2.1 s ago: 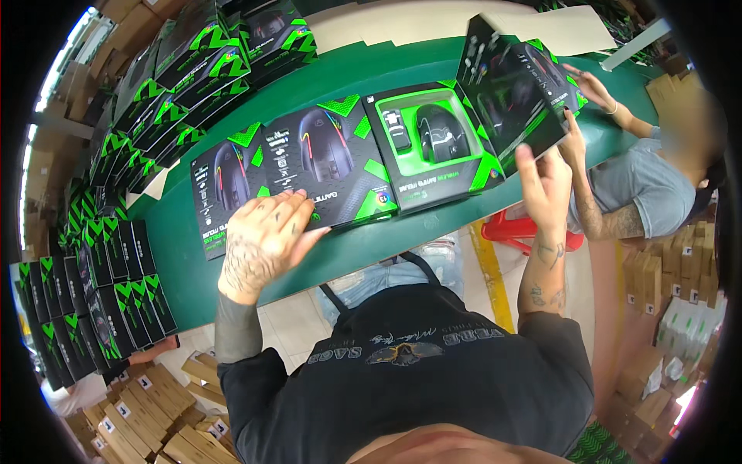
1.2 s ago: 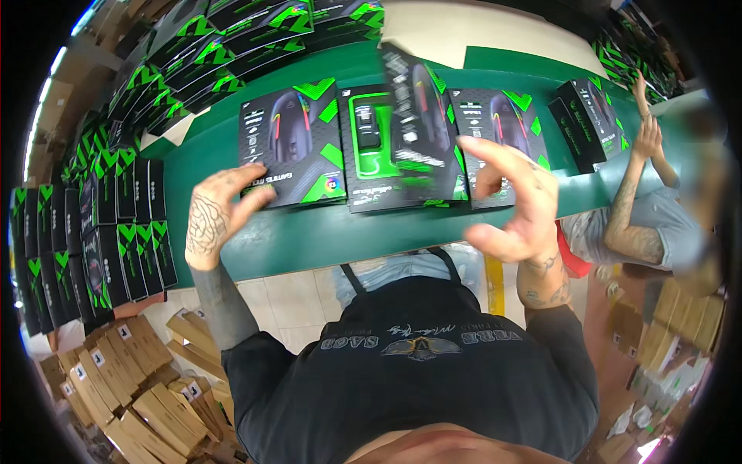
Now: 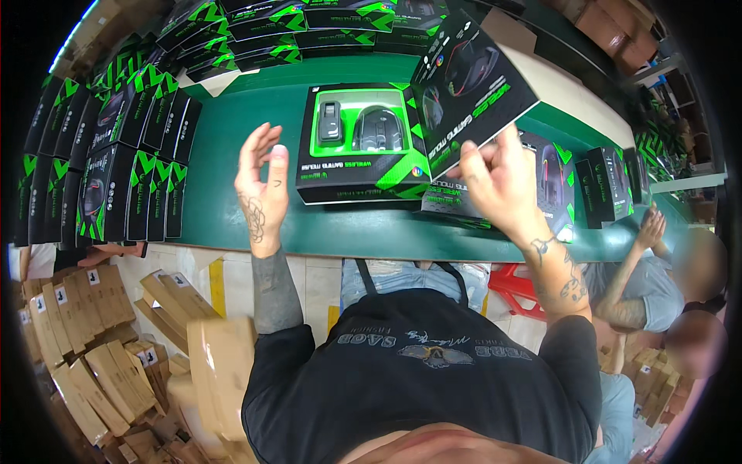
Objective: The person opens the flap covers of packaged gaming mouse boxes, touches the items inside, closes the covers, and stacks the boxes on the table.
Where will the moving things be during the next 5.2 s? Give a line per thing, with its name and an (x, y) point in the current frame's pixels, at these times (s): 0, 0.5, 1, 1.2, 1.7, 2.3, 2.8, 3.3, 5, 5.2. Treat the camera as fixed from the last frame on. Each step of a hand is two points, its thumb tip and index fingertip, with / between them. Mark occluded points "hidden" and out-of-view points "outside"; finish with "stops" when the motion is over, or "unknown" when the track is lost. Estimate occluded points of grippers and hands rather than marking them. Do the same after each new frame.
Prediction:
black and green gaming mouse box: (362, 142) (363, 144) outside outside hidden hidden hidden hidden hidden hidden
black and green gaming mouse box: (464, 200) (463, 163) outside outside hidden hidden hidden hidden hidden hidden
black and green gaming mouse box: (552, 186) (543, 186) outside outside hidden hidden hidden hidden hidden hidden
black and green gaming mouse box: hidden hidden (371, 138) (371, 138) (386, 126) (411, 137) (411, 137) (376, 141) (392, 140) (423, 135)
black and green gaming mouse box: hidden hidden (462, 163) (462, 163) (463, 165) (472, 171) (501, 169) (488, 179) (480, 176) (478, 175)
black and green gaming mouse box: hidden hidden (533, 184) (533, 184) (530, 184) (534, 192) (571, 199) (564, 197) (564, 197) hidden
left hand: (287, 148)/(272, 124) (323, 153)/(317, 113) (143, 20)/(144, 0) (106, 23)/(105, 24) (404, 216)/(418, 163) (434, 228)/(452, 173) (454, 213)/(480, 190) (335, 193)/(337, 131) (354, 189)/(344, 147) (416, 192)/(386, 147)
right hand: (461, 150)/(471, 114) (560, 210)/(567, 195) (535, 13)/outside outside (517, 238)/(533, 192) (568, 219)/(566, 217) (540, 245)/(571, 217) (529, 204)/(535, 189) (534, 216)/(537, 217) (528, 222)/(528, 225)

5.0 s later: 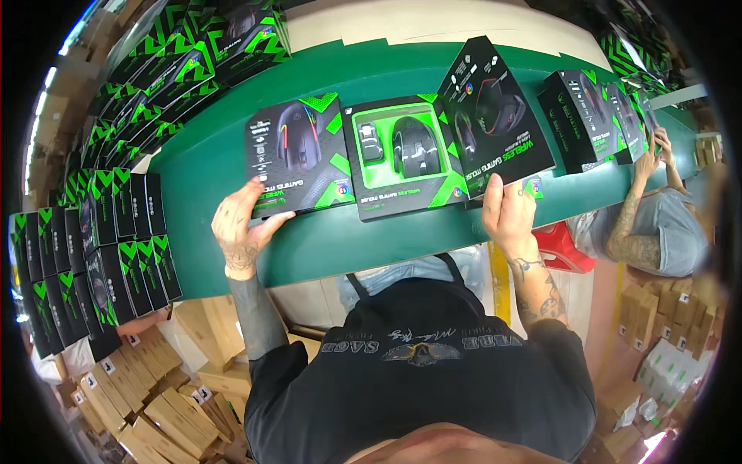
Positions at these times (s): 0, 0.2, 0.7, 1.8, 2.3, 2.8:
black and green gaming mouse box: (299, 157) (309, 149) (285, 159) (313, 57) (342, 9) (327, 18)
black and green gaming mouse box: (403, 157) (407, 153) (422, 164) (401, 50) (416, 14) (398, 58)
black and green gaming mouse box: (531, 188) hidden hidden (470, 36) (485, 17) (479, 19)
left hand: (290, 211)/(259, 182) (335, 201)/(289, 171) (382, 160)/(363, 109) (313, 93)/(287, 63) (370, 45)/(354, 33) (351, 54)/(358, 61)
right hand: (490, 178)/(493, 178) (488, 184)/(489, 188) (492, 178)/(488, 169) (457, 81)/(461, 43) (431, 55)/(442, 27) (431, 70)/(431, 49)

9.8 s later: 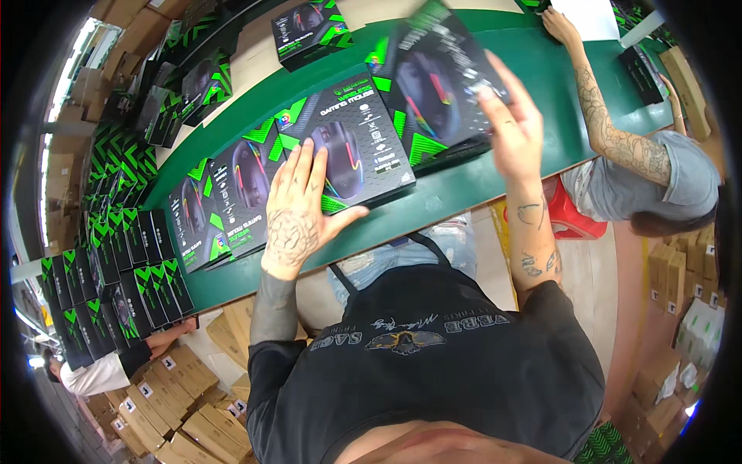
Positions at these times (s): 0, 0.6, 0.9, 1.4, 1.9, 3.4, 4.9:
black and green gaming mouse box: (197, 215) (197, 215) (197, 215) (197, 215) (197, 215) (173, 239) (202, 74)
black and green gaming mouse box: (246, 188) (246, 188) (246, 188) (262, 179) (243, 186) (211, 214) (211, 214)
black and green gaming mouse box: (345, 145) (317, 156) (356, 151) (326, 27) stops
black and green gaming mouse box: (438, 93) (451, 122) (465, 115) (476, 101) (492, 99) (520, 86) (399, 2)
left hand: (358, 214)/(321, 153) (291, 233)/(282, 218) (332, 236)/(313, 215) (284, 239)/(239, 196) (339, 171)/(291, 125) (182, 224)/(153, 213) (384, 193)/(358, 133)
right hand: (477, 91)/(481, 70) (445, 268)/(440, 259) (490, 193)/(516, 150) (529, 104)/(522, 90) (543, 122)/(524, 104) (554, 117)/(541, 100) (477, 104)/(492, 77)

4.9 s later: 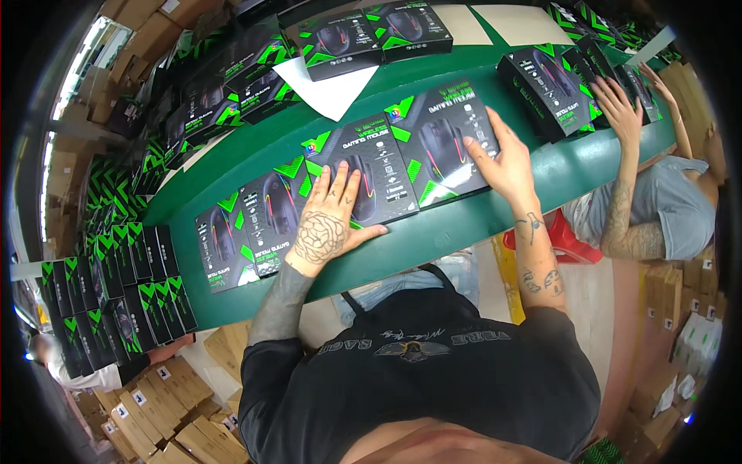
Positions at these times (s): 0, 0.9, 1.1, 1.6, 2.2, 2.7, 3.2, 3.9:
black and green gaming mouse box: (225, 244) (225, 244) (225, 244) (225, 244) (225, 244) (236, 244) (230, 246) (242, 243)
black and green gaming mouse box: (276, 215) (276, 215) (292, 217) (294, 215) (282, 214) (283, 208) (283, 208) (283, 215)
black and green gaming mouse box: (362, 172) (364, 195) (369, 185) stops
black and green gaming mouse box: (446, 142) (474, 165) (457, 152) (468, 145) (470, 143) (472, 144) (469, 139) (466, 141)
left hand: (379, 229)/(355, 170) (349, 287)/(331, 262) (325, 267)/(284, 216) (312, 263)/(256, 222) (350, 239)/(295, 193) (216, 252)/(188, 246) (232, 275)/(205, 277) (200, 274)/(178, 269)
right hand: (471, 142)/(489, 113) (504, 236)/(518, 189) (530, 177)/(543, 152) (525, 161)/(523, 151) (525, 162)/(521, 155) (529, 161)/(524, 157) (530, 159)/(525, 159) (506, 171)/(514, 149)

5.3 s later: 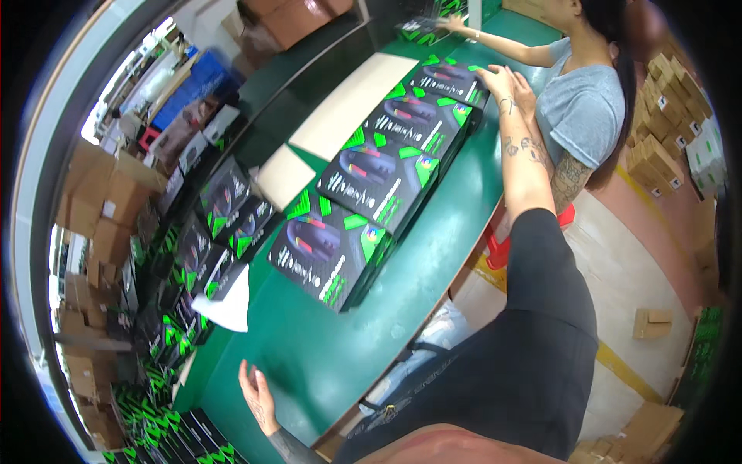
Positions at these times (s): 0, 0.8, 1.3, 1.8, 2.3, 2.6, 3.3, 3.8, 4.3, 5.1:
black and green gaming mouse box: (327, 249) (234, 400) (227, 388) (227, 388) (227, 388) (227, 388) (227, 388) (227, 388) (226, 387) (239, 377)
black and green gaming mouse box: (377, 176) (263, 355) (255, 357) (255, 357) (255, 357) (255, 357) (258, 355) (245, 370) (240, 369) (266, 350)
black and green gaming mouse box: (420, 122) (306, 292) (318, 285) (316, 286) (315, 287) (310, 294) (317, 297) (314, 296) (314, 296) (328, 283)
black and green gaming mouse box: (450, 81) (360, 223) (381, 218) (390, 210) (396, 214) (390, 215) (413, 180) stops
left hand: (257, 374)/(243, 363) (240, 418)/(230, 403) (351, 344)/(306, 308) (346, 339)/(311, 315) (355, 317)/(295, 305) (366, 325)/(346, 284) (314, 383)/(268, 350) (253, 392)/(208, 403) (235, 410)/(214, 420) (233, 403)/(219, 394)
right hand: (473, 68)/(486, 68) (412, 205)/(414, 186) (403, 248)/(400, 210) (425, 215)/(418, 192) (445, 146)/(444, 143) (408, 278)/(401, 208) (368, 287)/(345, 244) (300, 330)/(289, 320) (326, 360)/(283, 318) (444, 177)/(436, 159)

